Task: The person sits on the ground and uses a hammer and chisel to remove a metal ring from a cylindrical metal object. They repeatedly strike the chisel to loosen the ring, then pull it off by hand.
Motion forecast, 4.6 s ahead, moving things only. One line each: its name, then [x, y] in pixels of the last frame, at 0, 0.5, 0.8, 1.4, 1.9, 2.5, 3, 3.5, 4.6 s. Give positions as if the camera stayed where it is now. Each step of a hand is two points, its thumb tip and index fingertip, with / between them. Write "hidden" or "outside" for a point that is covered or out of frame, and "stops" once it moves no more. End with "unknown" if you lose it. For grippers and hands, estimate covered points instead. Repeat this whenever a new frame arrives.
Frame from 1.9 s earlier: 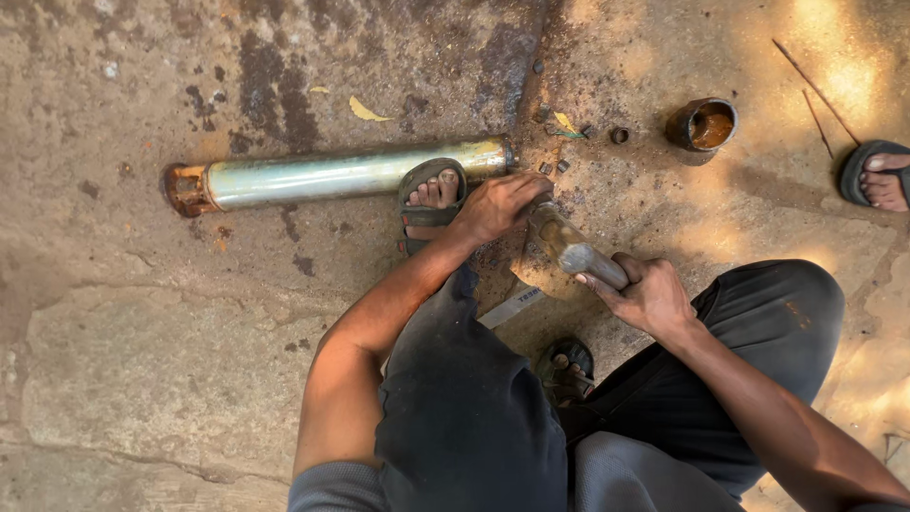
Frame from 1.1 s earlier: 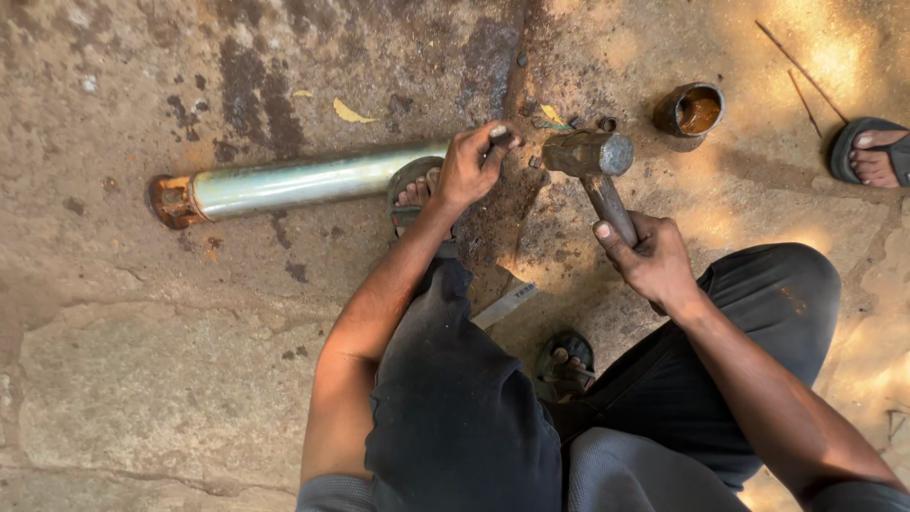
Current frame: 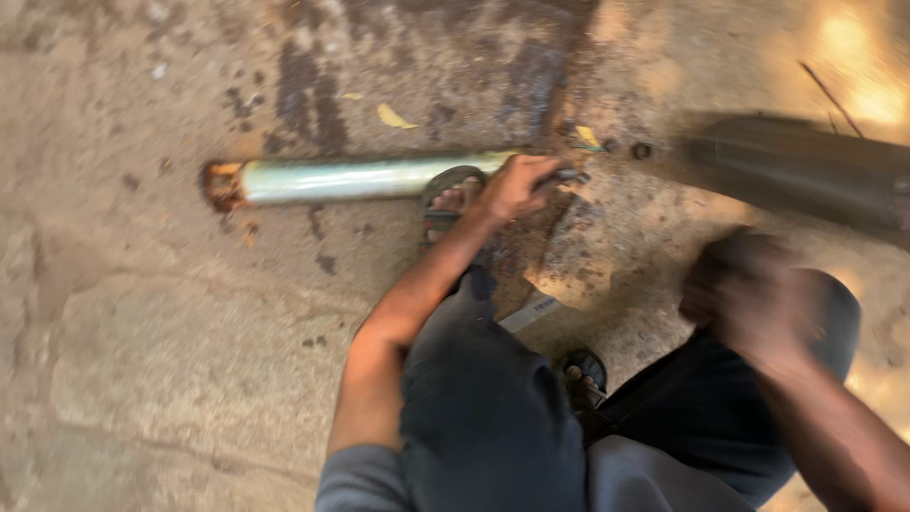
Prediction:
hammer: [782, 199] [759, 156] [648, 197] [602, 210] [690, 172] [641, 203] [597, 215] [606, 216] [705, 192]
dark flat chisel: [557, 175] [512, 124] [526, 141] [530, 176] [562, 162] [525, 149] [525, 173] [535, 171] [496, 111]
left hand: [552, 181]/[568, 162] [544, 166]/[555, 152] [535, 147]/[543, 135] [544, 175]/[554, 158] [550, 179]/[567, 150] [532, 152]/[543, 146] [536, 169]/[549, 158] [548, 173]/[560, 155] [513, 113]/[519, 103]
right hand: [692, 268]/[693, 267] [737, 205]/[727, 248] [645, 235]/[642, 259] [609, 252]/[621, 258] [671, 215]/[683, 240] [634, 240]/[638, 256] [597, 255]/[610, 254] [601, 252]/[613, 257] [690, 220]/[683, 251]

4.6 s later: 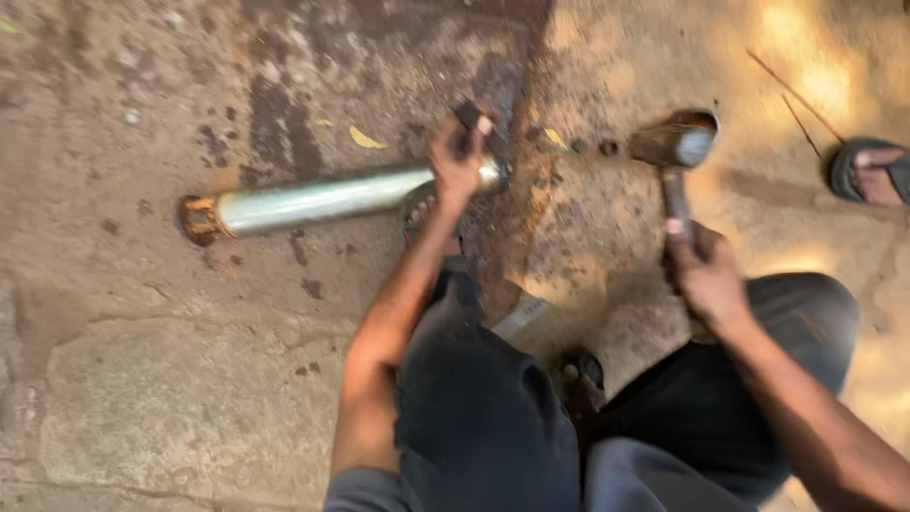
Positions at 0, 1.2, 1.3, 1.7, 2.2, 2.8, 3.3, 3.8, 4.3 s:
hammer: [673, 185] [592, 230] [650, 224] [686, 226] [611, 219] [616, 214] [651, 135] [635, 188] [615, 191]
dark flat chisel: [466, 125] [520, 190] [526, 189] [530, 201] [367, 167] [384, 174] [523, 124] [510, 154] [521, 159]
left hand: [484, 126]/[488, 116] [525, 194]/[542, 175] [528, 196]/[543, 172] [531, 189]/[538, 165] [376, 185]/[364, 146] [369, 203]/[378, 167] [518, 135]/[523, 120] [527, 157]/[533, 152] [536, 165]/[539, 152]
right hand: [662, 213]/[659, 243] [591, 266]/[603, 267] [604, 266]/[627, 265] [641, 231]/[656, 240] [614, 243]/[635, 242] [627, 233]/[648, 227] [637, 192]/[640, 195] [637, 247]/[635, 249] [622, 249]/[627, 257]

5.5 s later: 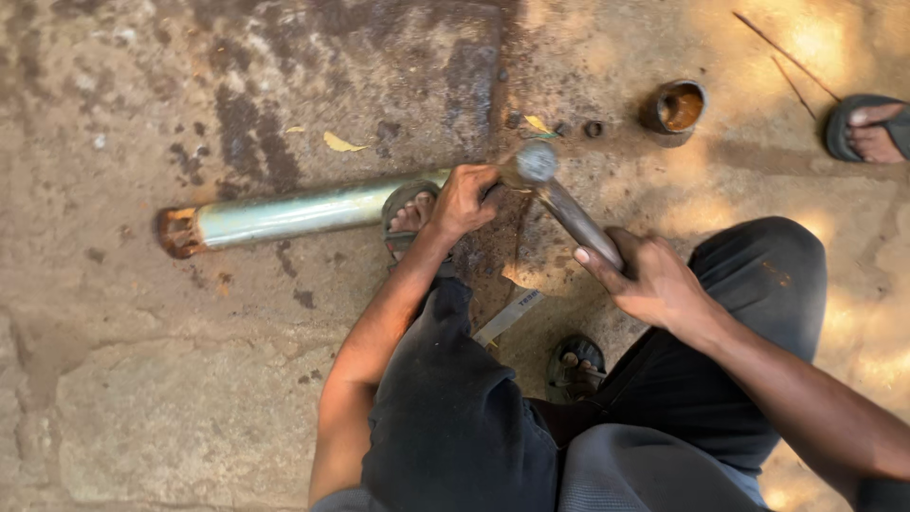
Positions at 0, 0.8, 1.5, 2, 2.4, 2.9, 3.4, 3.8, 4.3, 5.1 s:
long metal cylinder with rusty end: [321, 210] [321, 210] [321, 210] [321, 210] [321, 210] [321, 210] [321, 210] [321, 210] [324, 185] [346, 152]
hammer: [563, 206] [670, 183] [564, 200] [796, 223] [691, 131] [545, 202] [572, 189] [579, 183] [599, 215] [617, 215]
dark flat chisel: [489, 188] [486, 175] [496, 176] [506, 172] [473, 165] [482, 181] [475, 173] [416, 144] [331, 183] [353, 149]
left hand: [501, 187]/[514, 172] [507, 168]/[504, 153] [501, 176]/[506, 163] [508, 166]/[513, 155] [491, 166]/[490, 154] [485, 175]/[497, 165] [481, 166]/[484, 147] [434, 139]/[435, 129] [351, 195]/[340, 162] [372, 181]/[359, 127]
right hand: [578, 255]/[592, 250] [666, 211]/[665, 234] [568, 250]/[585, 252] [632, 228]/[636, 240] [666, 204]/[672, 226] [559, 251]/[571, 249] [587, 240]/[602, 234] [586, 211]/[581, 237] [575, 227]/[600, 229] [493, 159]/[487, 145]

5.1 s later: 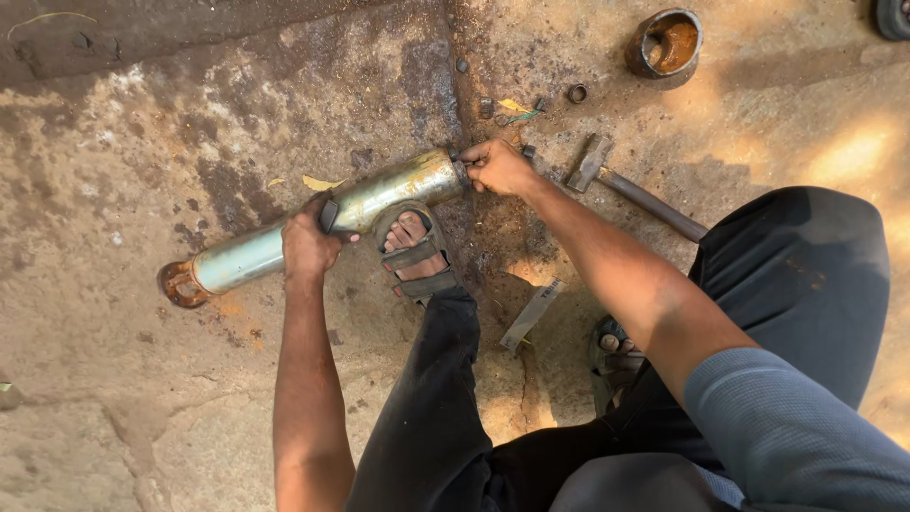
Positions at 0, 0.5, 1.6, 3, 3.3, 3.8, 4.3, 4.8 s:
long metal cylinder with rusty end: [318, 226] [318, 220] [319, 223] [310, 249] [310, 249] [290, 259] [301, 249] [315, 241]
hammer: [628, 191] [628, 191] [628, 191] [618, 183] [548, 187] [491, 216] [571, 141] [598, 161]
dark flat chisel: [328, 216] [331, 215] [332, 213] [366, 175] [348, 165] [327, 227] [335, 247] [351, 253]
left hand: [357, 240]/[327, 192] [358, 237]/[326, 188] [360, 235]/[331, 187] [377, 147]/[396, 167] [367, 148]/[370, 166] [349, 211]/[327, 205] [357, 244]/[338, 204] [359, 257]/[341, 204]
right hand: [473, 173]/[464, 157] [469, 155]/[466, 147] [490, 129]/[499, 125] [611, 188]/[645, 168] [551, 195]/[550, 205] [496, 208]/[505, 207] [569, 154]/[585, 167] [464, 167]/[469, 153]

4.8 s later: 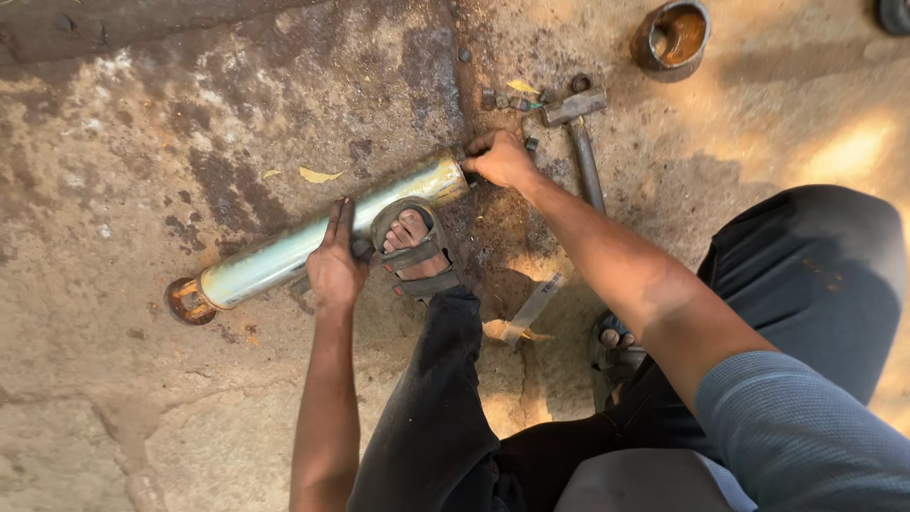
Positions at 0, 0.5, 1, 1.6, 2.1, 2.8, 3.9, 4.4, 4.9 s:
long metal cylinder with rusty end: [321, 238] [334, 234] [345, 215] [342, 197] [344, 193] [344, 201] [330, 306] [352, 264] [306, 305]
dark flat chisel: [355, 250] [347, 232] [331, 223] [324, 227] [328, 289] [356, 318] stops
left hand: [363, 255]/[346, 202] [373, 249]/[348, 191] [366, 232]/[345, 186] [362, 223]/[334, 179] [346, 258]/[333, 256] [275, 218]/[279, 216] [220, 442]/[190, 372] [227, 347]/[235, 299] [228, 316]/[259, 270]
right hand: [466, 167]/[471, 153] [453, 171]/[463, 164] [462, 155]/[473, 159] [449, 113]/[458, 114] [461, 133]/[465, 130] [464, 158]/[477, 146] [485, 180]/[433, 177] [431, 249]/[478, 176] [348, 418]/[373, 217]

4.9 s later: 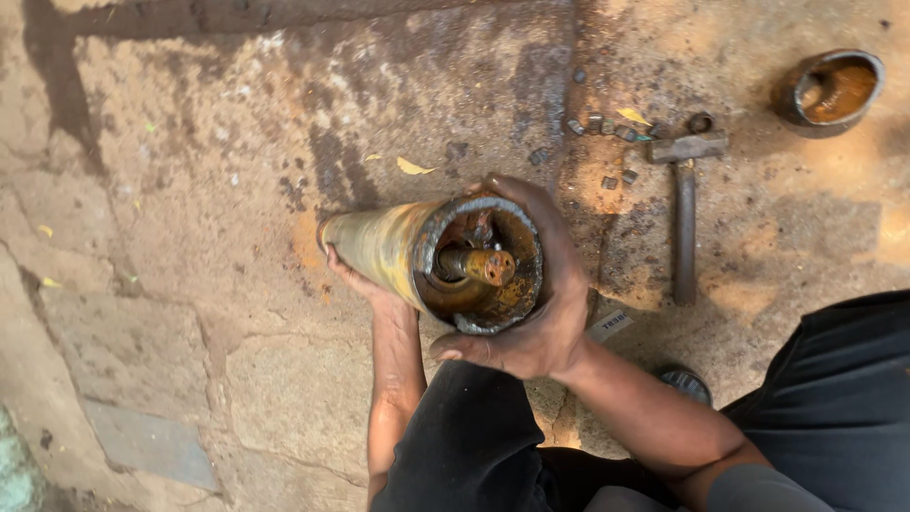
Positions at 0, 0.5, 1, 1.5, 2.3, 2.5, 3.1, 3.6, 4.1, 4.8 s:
long metal cylinder with rusty end: [412, 253] [422, 198] [415, 182] [413, 162] [398, 178] [396, 177] [392, 180] [388, 156] [394, 157] [399, 153]
hammer: [685, 199] [685, 199] [685, 199] [685, 199] [637, 173] [603, 170] [635, 117] [631, 173] [616, 181] [654, 163]
dark flat chisel: [423, 287] [423, 287] [423, 287] [420, 270] [360, 304] stops
left hand: [328, 251]/[359, 219] [323, 222]/[358, 198] [348, 194]/[359, 199] [427, 272]/[411, 271] [506, 180]/[503, 117] [504, 148]/[511, 104] [511, 154]/[508, 108] [512, 160]/[504, 87] [502, 166]/[509, 110] [508, 166]/[514, 107]
right hand: [445, 351]/[507, 184] [462, 272]/[551, 187] [562, 137]/[577, 123] [571, 104]/[577, 103] [635, 188]/[628, 199] [601, 177]/[601, 195] [622, 127]/[616, 149] [624, 181]/[617, 199] [605, 187]/[605, 207] [639, 173]/[638, 200]

